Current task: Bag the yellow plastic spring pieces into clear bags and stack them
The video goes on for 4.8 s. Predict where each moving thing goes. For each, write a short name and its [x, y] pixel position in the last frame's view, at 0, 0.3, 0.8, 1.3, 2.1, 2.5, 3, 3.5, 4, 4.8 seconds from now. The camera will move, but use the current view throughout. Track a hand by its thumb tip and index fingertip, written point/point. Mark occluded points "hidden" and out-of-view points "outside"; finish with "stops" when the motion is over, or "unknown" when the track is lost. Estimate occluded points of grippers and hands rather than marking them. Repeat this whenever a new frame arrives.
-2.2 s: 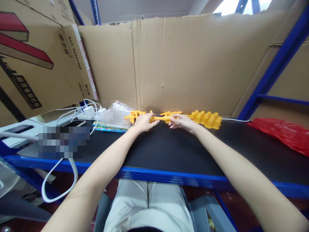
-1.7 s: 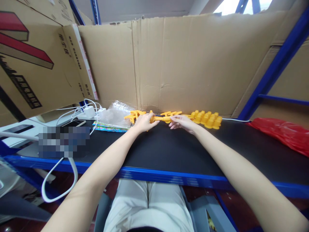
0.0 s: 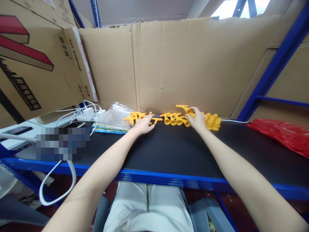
assembled yellow corkscrew: [186, 110] [188, 113] [186, 119] [185, 121] [185, 121] [185, 121] hidden hidden hidden hidden
yellow T-handle with metal spiral: [155, 121] [155, 121] [155, 121] [155, 121] [156, 120] [154, 123] [151, 127] [155, 127] stops
yellow bell-shaped sleeve: hidden hidden hidden hidden [208, 125] [196, 126] [179, 127] [173, 127] [173, 124] [175, 120]
left hand: [154, 125]/[155, 116] [154, 125]/[155, 117] [154, 126]/[155, 121] [153, 130]/[156, 128] [151, 121]/[153, 121] [149, 115]/[151, 114] [150, 113]/[153, 111] [157, 124]/[158, 119] [159, 129]/[157, 129] [160, 127]/[158, 126]
right hand: [187, 114]/[190, 109] [191, 118]/[191, 113] [189, 123]/[187, 116] [191, 123]/[186, 120] [210, 121]/[211, 120] unknown

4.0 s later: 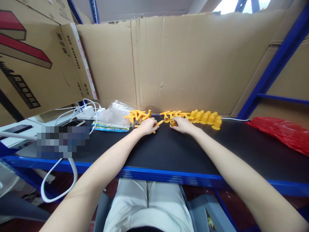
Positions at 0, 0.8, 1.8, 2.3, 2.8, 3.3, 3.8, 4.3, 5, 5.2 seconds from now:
yellow T-handle with metal spiral: [157, 125] [157, 124] [155, 119] [153, 118] stops
yellow bell-shaped sleeve: [172, 122] [174, 118] [169, 119] [168, 117] [169, 117] [169, 116] [167, 116] stops
left hand: [159, 127]/[157, 127] [159, 125]/[158, 124] [156, 121]/[155, 116] [156, 120]/[155, 115] [156, 120]/[156, 115] [156, 121]/[154, 117] [155, 121]/[153, 117] [154, 121]/[153, 117] [154, 121]/[153, 117] [155, 120]/[153, 114]
right hand: [172, 126]/[173, 125] [177, 120]/[173, 116] [172, 123]/[169, 114] [172, 116]/[171, 115] [173, 111]/[173, 121] [173, 110]/[171, 120] [171, 118]/[169, 113] [171, 118]/[170, 114] [170, 118]/[170, 115] [169, 116]/[170, 114]

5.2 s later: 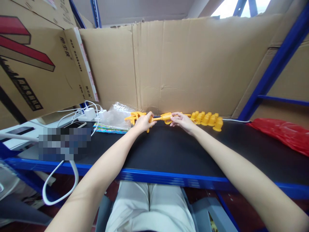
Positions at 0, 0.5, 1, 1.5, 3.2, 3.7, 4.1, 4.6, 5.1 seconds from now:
yellow T-handle with metal spiral: [154, 119] [161, 112] [161, 115] stops
yellow bell-shaped sleeve: [167, 117] [165, 117] [162, 120] stops
yellow T-handle with metal spiral: hidden hidden hidden [149, 117] [154, 120] [156, 125] [157, 129] stops
yellow bell-shaped sleeve: hidden hidden hidden hidden [201, 128] [178, 127] [176, 127] [176, 125] [179, 125]
left hand: [156, 122]/[154, 116] [153, 121]/[153, 121] [147, 126]/[151, 126] [148, 130]/[152, 127] [153, 116]/[151, 115] [155, 122]/[154, 121] [159, 132]/[153, 129] [155, 131]/[153, 127] [155, 130]/[154, 127]
right hand: [171, 117]/[171, 115] [168, 118]/[164, 116] [164, 122]/[160, 121] [174, 117]/[171, 111] [196, 121]/[200, 121] [179, 124]/[175, 124] [177, 124]/[177, 120] [173, 130]/[177, 129] [181, 128]/[180, 125]

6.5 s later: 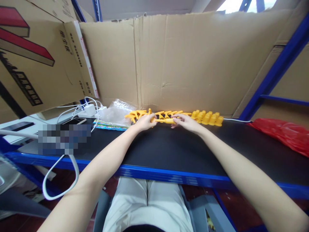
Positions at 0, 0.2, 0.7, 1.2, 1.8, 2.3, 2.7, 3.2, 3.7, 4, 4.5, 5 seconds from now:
right hand: [173, 120]/[171, 118] [175, 114]/[171, 117] [176, 113]/[174, 122] [173, 118]/[175, 120] [174, 116]/[172, 115] [173, 120]/[173, 118] [173, 117]/[173, 120] [176, 112]/[177, 124] [174, 120]/[173, 116] [174, 118]/[174, 118] [174, 116]/[174, 121] [174, 114]/[175, 121]

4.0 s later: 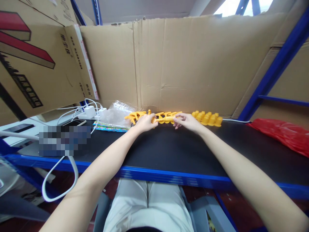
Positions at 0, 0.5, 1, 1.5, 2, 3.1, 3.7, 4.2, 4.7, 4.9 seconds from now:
yellow T-handle with metal spiral: [156, 120] [156, 120] [156, 120] [158, 119] [185, 110] [186, 114] stops
yellow bell-shaped sleeve: [169, 119] [169, 119] [170, 119] [171, 118] [196, 113] [193, 117] stops
yellow T-handle with metal spiral: hidden hidden hidden hidden hidden hidden [142, 115] [144, 111] [145, 106] [147, 107]
left hand: [157, 122]/[155, 120] [158, 123]/[156, 120] [158, 123]/[157, 119] [160, 124]/[159, 115] [158, 125]/[160, 116] [152, 123]/[155, 121] [144, 125]/[147, 123] [143, 120]/[145, 118] [142, 116]/[146, 111] [144, 115]/[148, 112]
right hand: [173, 119]/[173, 119] [173, 117]/[174, 122] [174, 115]/[175, 122] [175, 114]/[173, 118] [191, 116]/[195, 111] [190, 119]/[193, 113] [206, 111]/[209, 107] [211, 119]/[211, 113] [204, 121]/[202, 116] [204, 119]/[204, 119]

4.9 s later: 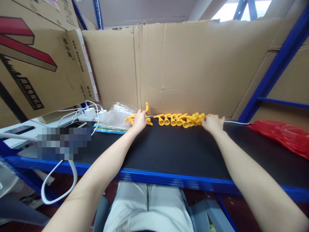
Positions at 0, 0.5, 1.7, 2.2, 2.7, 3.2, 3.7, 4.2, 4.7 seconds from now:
yellow T-handle with metal spiral: [147, 109] [150, 118] [153, 127] [150, 135] [149, 136] [147, 135] [153, 131] [154, 131] [155, 125]
yellow bell-shaped sleeve: hidden hidden [207, 123] [187, 127] [185, 125] [184, 124] [181, 125] [171, 129] [169, 125]
left hand: [144, 117]/[148, 113] [148, 118]/[150, 116] [156, 122]/[153, 122] [156, 132]/[153, 131] [157, 131]/[150, 131] [153, 135]/[146, 131] [150, 134]/[147, 132] [151, 133]/[148, 132] [154, 129]/[155, 124]
right hand: [204, 121]/[204, 121] [201, 122]/[201, 120] [205, 117]/[210, 116] [184, 133]/[191, 133] [182, 129]/[186, 129] [181, 128]/[185, 129] [179, 130]/[182, 128] [173, 131]/[171, 127] [171, 128]/[169, 123]

